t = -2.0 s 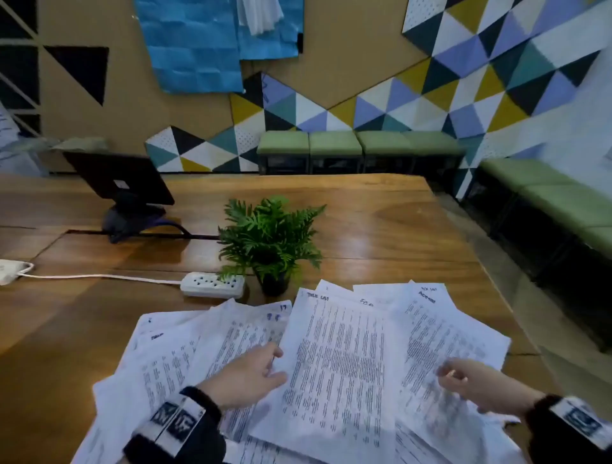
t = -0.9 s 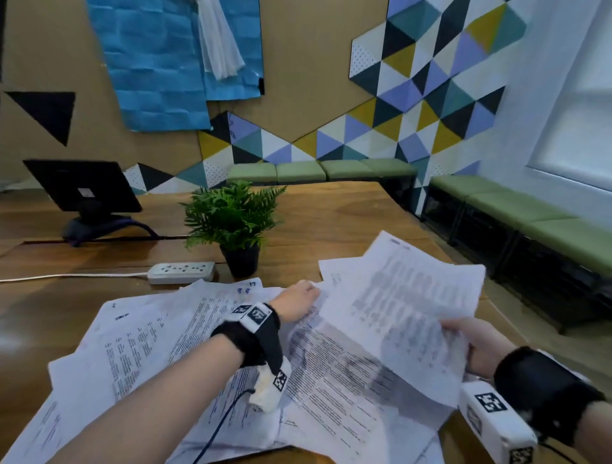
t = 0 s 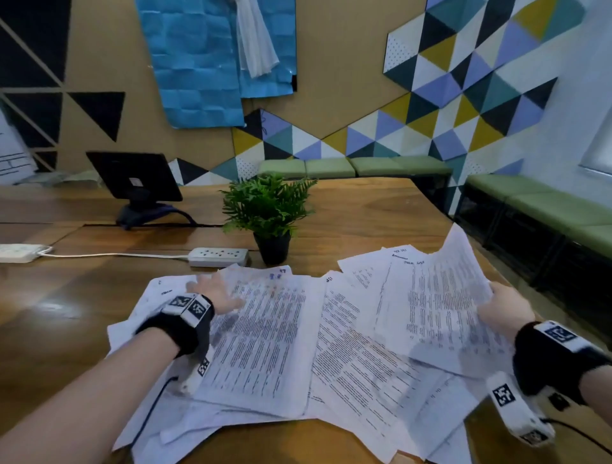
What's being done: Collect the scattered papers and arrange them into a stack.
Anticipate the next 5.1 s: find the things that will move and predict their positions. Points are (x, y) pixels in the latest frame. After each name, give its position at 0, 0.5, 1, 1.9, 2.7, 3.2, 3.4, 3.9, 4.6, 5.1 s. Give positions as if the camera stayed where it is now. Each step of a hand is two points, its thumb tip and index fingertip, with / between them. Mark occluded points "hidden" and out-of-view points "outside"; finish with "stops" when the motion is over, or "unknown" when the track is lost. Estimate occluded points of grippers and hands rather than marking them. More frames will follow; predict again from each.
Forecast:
stack of printed white papers: (435, 311) (458, 286) (509, 184) (349, 347) (290, 345) (284, 354) (295, 352) (358, 358) (388, 331) (337, 319)
left hand: (245, 298)/(224, 270) (232, 337)/(213, 307) (254, 311)/(265, 302) (263, 321)/(267, 315) (237, 307)/(243, 295) (235, 309)/(241, 311) (240, 306)/(248, 310) (306, 307)/(307, 301) (250, 327)/(203, 298) (267, 295)/(277, 300)
right hand: (479, 302)/(475, 292) (490, 302)/(491, 290) (524, 225)/(529, 216) (392, 319)/(395, 314) (385, 323)/(392, 297) (371, 350)/(381, 344) (375, 332)/(380, 334) (406, 273)/(377, 308) (439, 335)/(422, 315) (381, 318)/(375, 305)

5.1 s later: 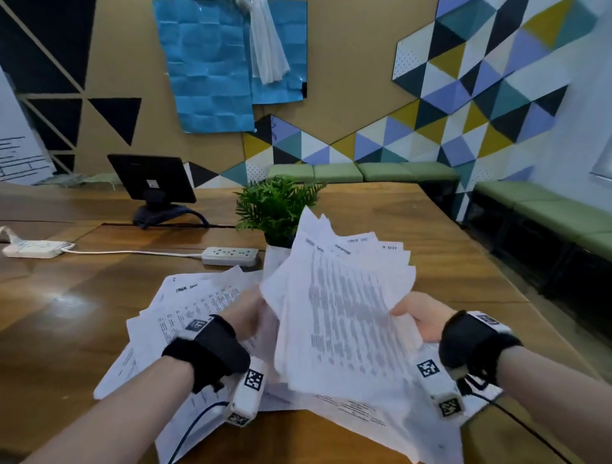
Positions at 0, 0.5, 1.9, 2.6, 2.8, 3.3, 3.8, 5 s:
stack of printed white papers: (346, 316) (351, 345) (404, 342) (361, 304) (367, 302) (312, 309) (282, 336) (294, 359)
left hand: (279, 292)/(288, 296) (294, 333)/(294, 318) (258, 293)/(261, 287) (197, 344)/(146, 331) (182, 340)/(143, 305) (200, 303)/(203, 296) (228, 340)/(227, 329) (234, 337)/(237, 315)
right hand: (388, 317)/(383, 304) (406, 310)/(432, 308) (451, 330)/(435, 313) (400, 323)/(387, 316) (407, 325)/(396, 317) (361, 327)/(368, 313) (347, 311)/(365, 297) (378, 329)/(371, 318)

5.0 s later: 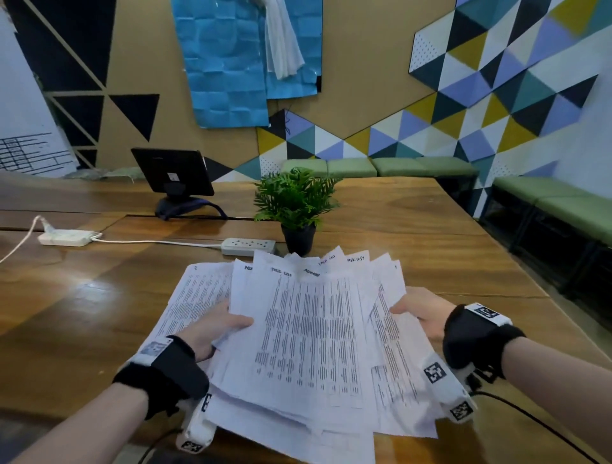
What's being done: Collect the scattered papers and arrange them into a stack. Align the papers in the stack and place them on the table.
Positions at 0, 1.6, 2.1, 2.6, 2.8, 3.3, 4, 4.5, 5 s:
stack of printed white papers: (311, 344) (363, 341) (372, 327) (418, 323) (430, 331) (415, 333) (414, 318) (362, 315) (363, 318)
left hand: (255, 322)/(257, 301) (311, 316)/(289, 296) (325, 314)/(330, 290) (338, 272)/(337, 293) (288, 288)/(254, 282) (277, 319)/(242, 299) (201, 323)/(163, 293) (289, 300)/(300, 298) (325, 301)/(330, 261)
right hand: (393, 319)/(387, 308) (467, 296)/(459, 296) (417, 313)/(430, 325) (460, 317)/(449, 293) (474, 337)/(463, 325) (456, 343)/(450, 332) (465, 336)/(447, 312) (409, 331)/(389, 312) (416, 323)/(416, 316)

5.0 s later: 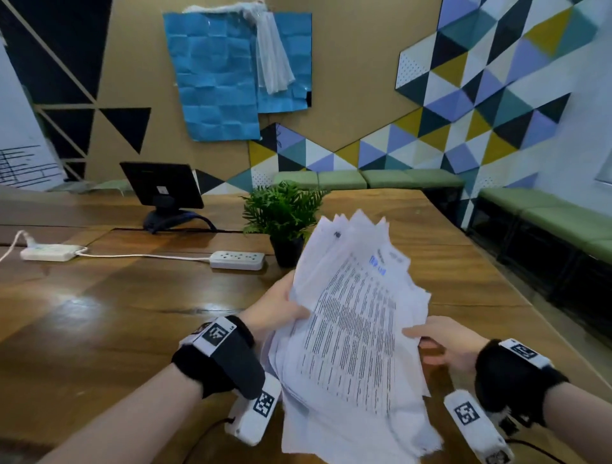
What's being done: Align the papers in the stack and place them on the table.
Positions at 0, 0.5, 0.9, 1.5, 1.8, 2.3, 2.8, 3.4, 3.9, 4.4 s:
stack of printed white papers: (349, 330) (363, 219) (356, 251) (351, 247) (346, 249) (345, 252) (344, 253) (360, 257) (353, 270) (352, 266)
left hand: (311, 314)/(316, 274) (312, 231)/(304, 212) (317, 247)/(295, 227) (302, 235)/(300, 213) (302, 241)/(300, 223) (308, 240)/(299, 228) (304, 250)/(306, 238) (294, 225)/(282, 221) (300, 255)/(274, 235) (306, 210)/(275, 185)
right hand: (402, 334)/(402, 327) (403, 229)/(396, 216) (395, 237)/(391, 225) (397, 221)/(390, 212) (385, 225)/(386, 213) (384, 196)/(384, 148) (395, 196)/(396, 180) (425, 240)/(418, 224) (405, 272)/(403, 256) (409, 239)/(425, 196)

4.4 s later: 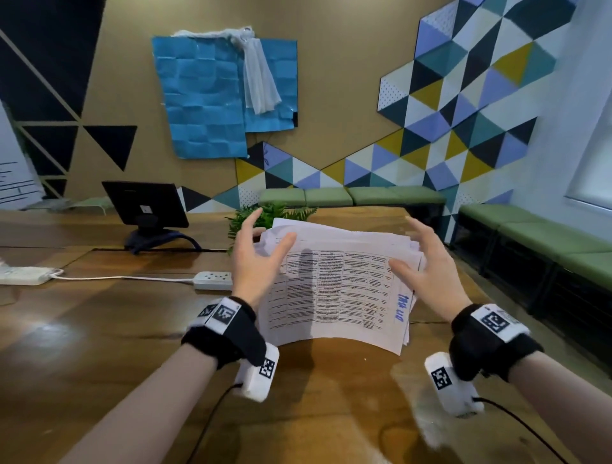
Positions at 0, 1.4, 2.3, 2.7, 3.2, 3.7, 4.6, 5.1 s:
stack of printed white papers: (337, 287) (331, 293) (343, 262) (347, 264) (341, 281) stops
left hand: (290, 232)/(260, 207) (280, 228)/(280, 249) (317, 225)/(325, 219) (303, 247)/(308, 229) (303, 261)/(301, 251) (299, 267)/(305, 257) (302, 197)/(295, 217) (298, 283)/(307, 272)
right hand: (392, 259)/(405, 218) (384, 249)/(373, 238) (396, 285)/(422, 269) (384, 255)/(373, 244) (392, 224)/(388, 178) (398, 229)/(407, 192) (388, 265)/(378, 250) (386, 285)/(380, 266)

